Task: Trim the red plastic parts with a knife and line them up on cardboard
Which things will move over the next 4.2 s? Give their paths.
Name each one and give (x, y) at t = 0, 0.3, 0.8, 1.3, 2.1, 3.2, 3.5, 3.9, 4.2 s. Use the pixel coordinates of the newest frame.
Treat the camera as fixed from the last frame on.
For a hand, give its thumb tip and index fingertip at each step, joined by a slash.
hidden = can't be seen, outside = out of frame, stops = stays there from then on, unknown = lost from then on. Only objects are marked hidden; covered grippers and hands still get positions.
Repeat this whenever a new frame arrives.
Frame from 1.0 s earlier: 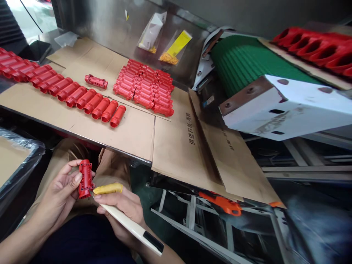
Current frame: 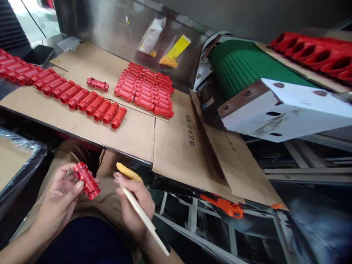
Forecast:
white utility knife: (143, 216) (125, 225) (124, 227) (127, 227) (130, 189) (129, 225) (130, 220) (125, 234) (134, 194)
red plastic tube part: (87, 180) (88, 185) (88, 186) (88, 187) (85, 187) (79, 183) (79, 184) (84, 182) (88, 184)
left hand: (84, 179)/(78, 168) (90, 189)/(85, 184) (92, 192)/(87, 187) (92, 192)/(85, 185) (84, 190)/(92, 176) (86, 185)/(85, 170) (86, 186)/(85, 171) (89, 179)/(84, 166) (93, 186)/(82, 166)
right hand: (116, 188)/(114, 183) (100, 199)/(95, 192) (101, 199)/(95, 193) (102, 202)/(97, 193) (101, 183)/(103, 193) (103, 201)/(98, 193) (103, 202)/(100, 195) (104, 203)/(96, 198) (111, 197)/(106, 191)

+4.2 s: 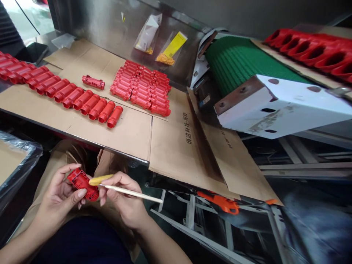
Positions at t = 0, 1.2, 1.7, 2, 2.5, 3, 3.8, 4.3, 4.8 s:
white utility knife: (130, 193) (125, 233) (122, 202) (123, 218) (120, 220) (136, 210) (131, 201) (133, 209) (132, 210)
red plastic tube part: (84, 184) (83, 185) (87, 185) (87, 186) (86, 187) (90, 193) (90, 198) stops
left hand: (89, 186)/(78, 166) (82, 177)/(81, 168) (86, 182)/(81, 168) (86, 184)/(84, 170) (87, 189)/(84, 173) (87, 188)/(85, 175) (89, 192)/(90, 179) stops
right hand: (106, 197)/(102, 191) (102, 203)/(94, 198) (112, 216)/(101, 217) (101, 197)/(94, 187) (96, 197)/(90, 187) (104, 193)/(99, 189) (103, 189)/(98, 188) (101, 196)/(96, 191) (101, 195)/(99, 189)

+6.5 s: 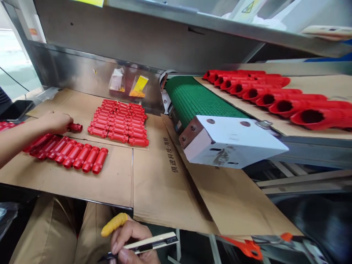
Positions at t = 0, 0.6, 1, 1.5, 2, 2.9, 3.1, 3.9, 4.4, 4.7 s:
white utility knife: (143, 246) (113, 250) (105, 263) outside outside outside outside outside outside outside
red plastic tube part: (74, 128) (49, 259) (52, 260) (43, 263) (37, 260) outside outside outside outside (40, 255)
left hand: (79, 121)/(75, 121) (52, 255)/(64, 233) (48, 249)/(48, 250) (49, 239)/(50, 236) (42, 244)/(49, 223) (54, 243)/(71, 231) (54, 243)/(71, 231) (57, 244)/(71, 231) (59, 239)/(71, 230) (44, 242)/(51, 224)
right hand: (122, 257)/(115, 261) (76, 248)/(83, 253) (74, 249)/(80, 255) outside outside outside outside outside outside outside

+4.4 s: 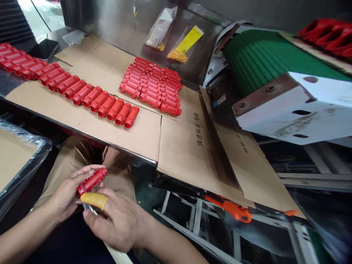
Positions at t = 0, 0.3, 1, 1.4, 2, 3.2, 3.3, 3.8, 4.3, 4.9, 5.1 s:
white utility knife: (113, 249) (136, 218) (130, 225) (131, 226) (138, 223) (125, 218) (125, 219) (125, 221) (127, 221) (121, 225) (160, 197)
red plastic tube part: (92, 182) (91, 174) (85, 176) (84, 177) (86, 177) (90, 178) (90, 179) (90, 180) (90, 180) (90, 179) (91, 187)
left hand: (98, 170)/(103, 167) (90, 167)/(89, 159) (85, 176)/(76, 169) (83, 175)/(76, 169) (85, 174)/(78, 169) (94, 181)/(89, 178) (95, 181)/(89, 178) (94, 183)/(89, 179) (94, 183)/(89, 179) (94, 181)/(88, 174) (91, 176)/(89, 165)
right hand: (86, 221)/(82, 219) (104, 203)/(101, 198) (107, 198)/(103, 188) (106, 200)/(103, 191) (107, 202)/(104, 193) (103, 193)/(97, 183) (102, 194)/(97, 184) (103, 195)/(98, 185) (103, 196)/(99, 186) (103, 195)/(98, 189) (127, 183)/(120, 180)

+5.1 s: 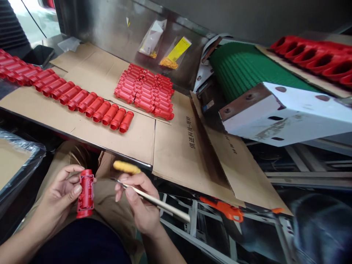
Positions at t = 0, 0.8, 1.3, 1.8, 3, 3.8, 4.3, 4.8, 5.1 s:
white utility knife: (153, 200) (128, 230) (128, 228) (138, 237) (148, 214) (164, 223) (173, 208) (151, 192) (143, 201)
red plastic tube part: (86, 194) (76, 184) (76, 186) (78, 184) (83, 186) (118, 144) (132, 126) stops
red plastic tube part: (124, 96) (124, 96) (124, 96) (124, 96) (124, 96) (124, 96) (126, 90) (104, 180) (102, 183)
left hand: (85, 182)/(83, 171) (85, 184)/(81, 176) (86, 187)/(80, 177) (89, 187)/(81, 179) (91, 188)/(85, 176) (141, 127)/(138, 121) (122, 96)/(120, 93) (102, 182)/(99, 177) (93, 179)/(89, 184)
right hand: (121, 188)/(114, 186) (102, 203)/(97, 192) (103, 201)/(98, 195) (99, 226)/(94, 221) (124, 186)/(121, 180) (143, 199)/(139, 189) (144, 184)/(139, 189) (124, 179)/(121, 179) (116, 185)/(113, 193)

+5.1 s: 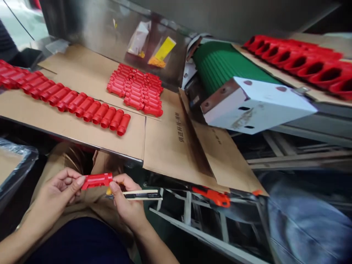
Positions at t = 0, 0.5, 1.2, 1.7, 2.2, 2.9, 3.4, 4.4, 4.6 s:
white utility knife: (136, 195) (130, 197) (121, 218) (123, 228) (118, 234) (114, 234) (122, 232) (107, 254) (122, 234)
red plastic tube part: (97, 180) (94, 181) (89, 181) (81, 179) (83, 188) (84, 188) (85, 187) (85, 187) (83, 179)
left hand: (87, 176)/(84, 182) (87, 184)/(81, 175) (87, 174)/(85, 164) (81, 173)/(81, 163) (87, 175)/(95, 170) (88, 175)/(94, 171) (89, 174)/(95, 171) (89, 174)/(95, 171) (85, 172)/(85, 166)
right hand: (110, 181)/(108, 190) (106, 185)/(106, 191) (94, 196)/(95, 200) (97, 210)/(90, 202) (87, 221)/(78, 210) (87, 224)/(77, 209) (87, 218)/(81, 209) (78, 226)/(73, 227) (90, 229)/(85, 213)

